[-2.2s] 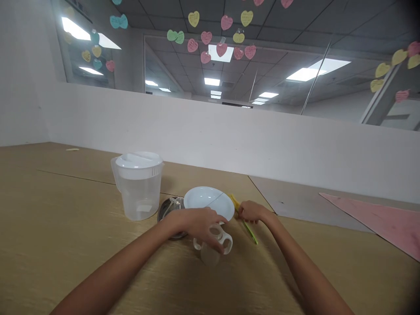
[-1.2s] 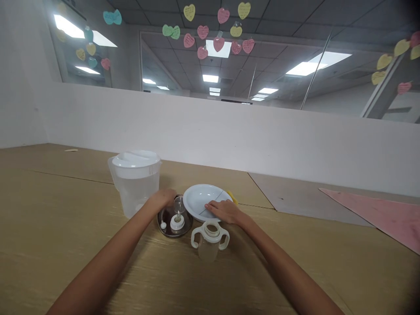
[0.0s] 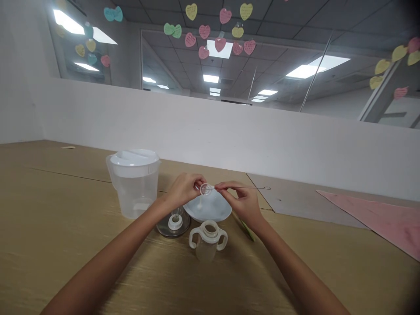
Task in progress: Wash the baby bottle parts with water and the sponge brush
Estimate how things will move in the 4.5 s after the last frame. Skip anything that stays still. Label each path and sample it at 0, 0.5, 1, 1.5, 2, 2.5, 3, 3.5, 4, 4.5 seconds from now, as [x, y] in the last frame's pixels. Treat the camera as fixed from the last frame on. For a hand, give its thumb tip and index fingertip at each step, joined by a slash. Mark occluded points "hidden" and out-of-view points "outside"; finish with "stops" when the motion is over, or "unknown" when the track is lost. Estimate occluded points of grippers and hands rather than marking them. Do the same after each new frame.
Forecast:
thin wire straw brush: [239, 187] [225, 186] [225, 185] [221, 189] [225, 183] [221, 188] [219, 193] [222, 191] [245, 182] [219, 198]
clear nipple with weighted straw: [205, 189] [204, 192] [203, 193] [212, 195] [208, 194] [208, 196] [213, 194] [209, 192] [198, 195] [202, 194]
left hand: [205, 190]/[207, 189] [207, 194]/[206, 194] [209, 196]/[209, 197] [212, 196]/[211, 198] [211, 195]/[209, 198] [213, 199]/[212, 201] [215, 196]/[213, 199] [212, 193]/[211, 195] [196, 192]/[195, 197] [203, 196]/[203, 200]
right hand: [221, 190]/[218, 189] [226, 188]/[219, 189] [231, 184]/[224, 187] [219, 190]/[214, 198] [234, 184]/[229, 179] [229, 186]/[231, 185] [219, 192]/[219, 195] [233, 193]/[226, 203] [259, 183]/[259, 191] [233, 196]/[229, 198]

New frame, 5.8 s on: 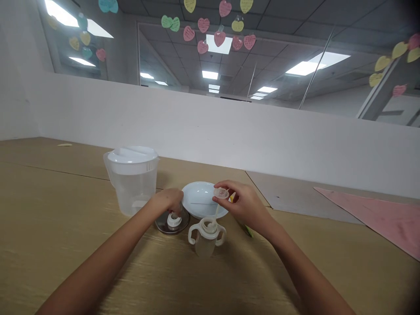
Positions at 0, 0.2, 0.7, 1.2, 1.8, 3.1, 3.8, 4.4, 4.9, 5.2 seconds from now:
baby bottle with two handles: [207, 237] [207, 237] [207, 237] [207, 237] [207, 237] [206, 235] [205, 235] [206, 235] [198, 237] [200, 237]
clear nipple with weighted straw: [221, 195] [218, 209] [211, 218] [223, 195] [215, 216] [209, 214] [209, 216] [209, 217] [205, 212] [206, 214]
white bottle collar ring: [174, 220] [172, 218] [214, 198] [226, 194] [223, 191] [208, 222] [207, 224] [207, 225] [202, 224] [203, 226]
left hand: [178, 217]/[178, 210] [173, 214]/[177, 207] [199, 197]/[200, 195] [212, 187]/[208, 195] [214, 200]/[219, 198] [211, 237]/[207, 213] [209, 238]/[202, 213] [208, 238]/[201, 212] [209, 238]/[199, 211] [185, 214]/[182, 201]
right hand: [214, 199]/[215, 192] [210, 217]/[216, 208] [204, 215]/[203, 188] [215, 211]/[214, 186] [211, 200]/[215, 192] [211, 212]/[207, 210] [209, 213]/[207, 214] [204, 211]/[213, 212] [197, 217]/[201, 209] [192, 223]/[201, 202]

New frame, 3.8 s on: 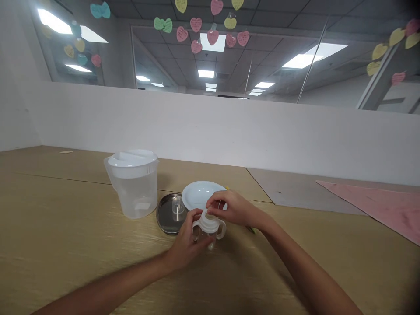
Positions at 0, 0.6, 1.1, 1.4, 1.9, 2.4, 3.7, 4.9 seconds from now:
clear plastic bottle cap: [177, 207] [177, 207] [177, 207] [177, 207] [174, 202] [199, 198] [209, 212] [221, 183]
left hand: [212, 236]/[204, 212] [211, 236]/[203, 211] [212, 237]/[201, 210] [187, 214]/[183, 201] [177, 202]/[175, 190] [200, 215]/[188, 188] [206, 232]/[205, 207] [209, 233]/[201, 204]
right hand: [210, 212]/[209, 213] [206, 210]/[215, 211] [199, 216]/[202, 208] [195, 222]/[203, 201] [192, 224]/[202, 199] [203, 209]/[197, 189] [208, 220]/[207, 204] [218, 187]/[217, 177]

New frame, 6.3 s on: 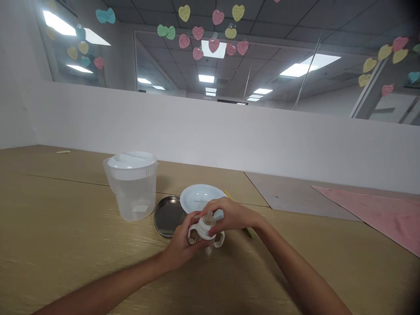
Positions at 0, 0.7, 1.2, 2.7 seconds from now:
clear nipple with weighted straw: [209, 219] [211, 211] [226, 179] [202, 207]
white bottle collar ring: [205, 227] [209, 217] [224, 180] [197, 211]
clear plastic bottle cap: [211, 216] [212, 208] [230, 177] [204, 204]
left hand: [209, 241]/[202, 213] [208, 238]/[201, 210] [208, 239]/[202, 213] [203, 219]/[201, 200]
right hand: [211, 235]/[200, 220] [213, 204]/[205, 205] [233, 173]/[231, 170] [201, 207]/[197, 199]

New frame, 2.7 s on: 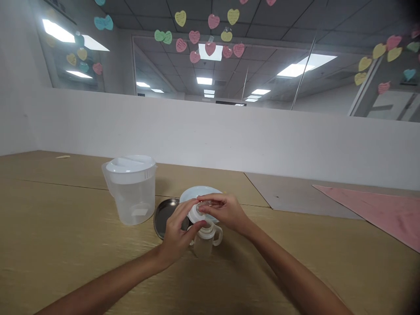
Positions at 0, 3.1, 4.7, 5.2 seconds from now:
translucent lidded water pitcher: [132, 189] [153, 192] hidden [130, 191]
left hand: [202, 222]/[200, 202] [140, 167]/[143, 160] unknown
right hand: [200, 209]/[196, 202] [245, 201]/[242, 201] stops

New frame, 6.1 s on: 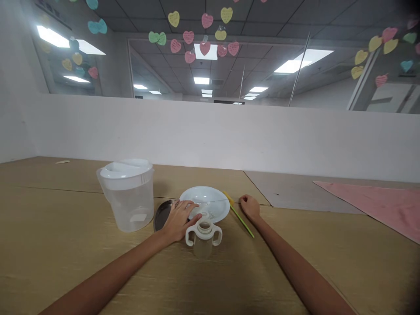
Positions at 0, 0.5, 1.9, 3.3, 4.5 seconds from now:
yellow sponge brush with green handle: [238, 215] [238, 215] [238, 208] [221, 194] [222, 189]
clear nipple with weighted straw: [203, 212] [203, 211] [190, 187] [195, 187] [199, 190]
left hand: [199, 214]/[201, 208] [206, 211]/[200, 218] [191, 184]/[194, 186] [199, 187]/[199, 195] [202, 191]/[200, 193]
right hand: [243, 199]/[241, 200] [243, 199]/[241, 201] [236, 200]/[240, 208] [229, 201]/[227, 203] [229, 198]/[229, 201]

